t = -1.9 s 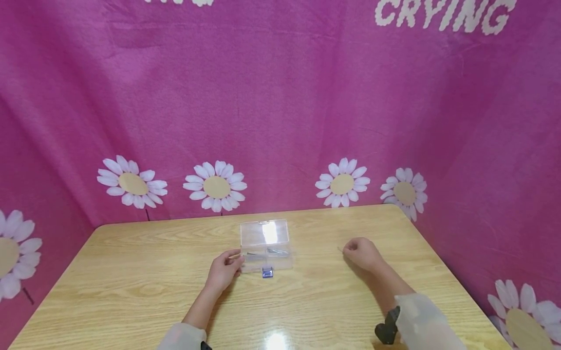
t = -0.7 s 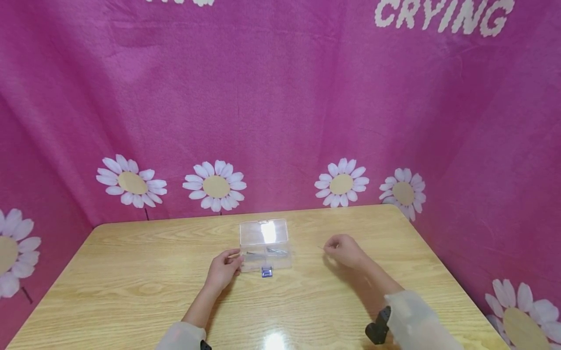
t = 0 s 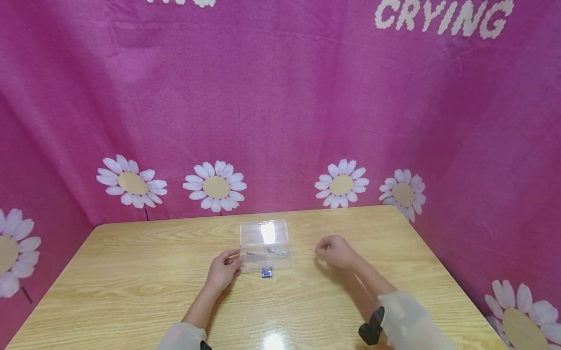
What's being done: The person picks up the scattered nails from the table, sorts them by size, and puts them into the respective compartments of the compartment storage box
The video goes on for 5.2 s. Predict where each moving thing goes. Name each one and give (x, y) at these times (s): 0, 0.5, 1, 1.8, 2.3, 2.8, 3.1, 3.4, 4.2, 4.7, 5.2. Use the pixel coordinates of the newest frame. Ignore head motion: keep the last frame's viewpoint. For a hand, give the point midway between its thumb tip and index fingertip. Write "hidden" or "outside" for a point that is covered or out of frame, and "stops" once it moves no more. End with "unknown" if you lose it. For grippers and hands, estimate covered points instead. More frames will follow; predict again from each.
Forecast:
small metal nail: (312, 251) (305, 250) (295, 251) (278, 252) (265, 253) (258, 257) (256, 259) (256, 259) (257, 260) hidden hidden
right hand: (318, 248) (312, 247) (301, 248) (285, 252) (276, 256) (266, 259) (265, 259) (264, 258) (264, 258) (265, 254) (285, 248)

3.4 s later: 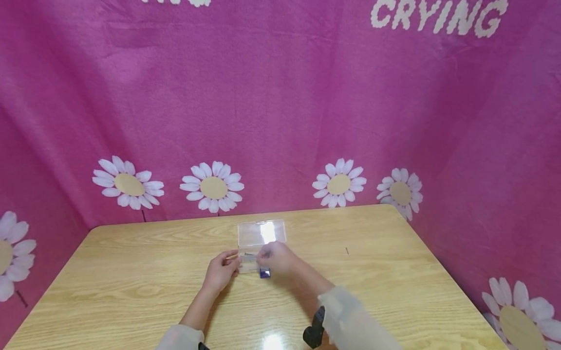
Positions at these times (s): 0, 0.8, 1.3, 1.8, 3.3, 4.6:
right hand: (262, 258) (262, 258) (263, 254) (283, 248) (340, 243) (349, 249)

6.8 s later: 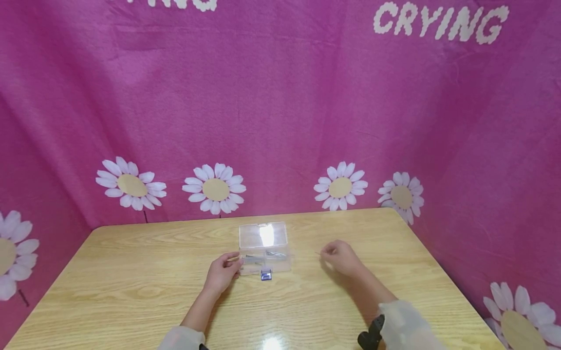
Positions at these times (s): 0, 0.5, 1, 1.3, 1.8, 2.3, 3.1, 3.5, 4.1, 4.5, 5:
small metal nail: (318, 254) (306, 254) (295, 253) (289, 252) (279, 252) (266, 253) (255, 257) stops
right hand: (323, 251) (312, 252) (302, 250) (296, 249) (286, 250) (278, 258) (262, 258) stops

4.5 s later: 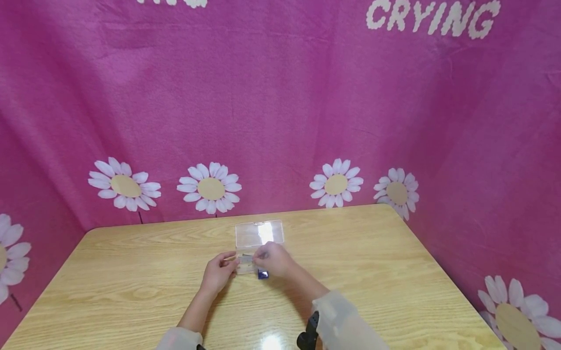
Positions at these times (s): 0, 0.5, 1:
right hand: (258, 258) (258, 256) (275, 236)

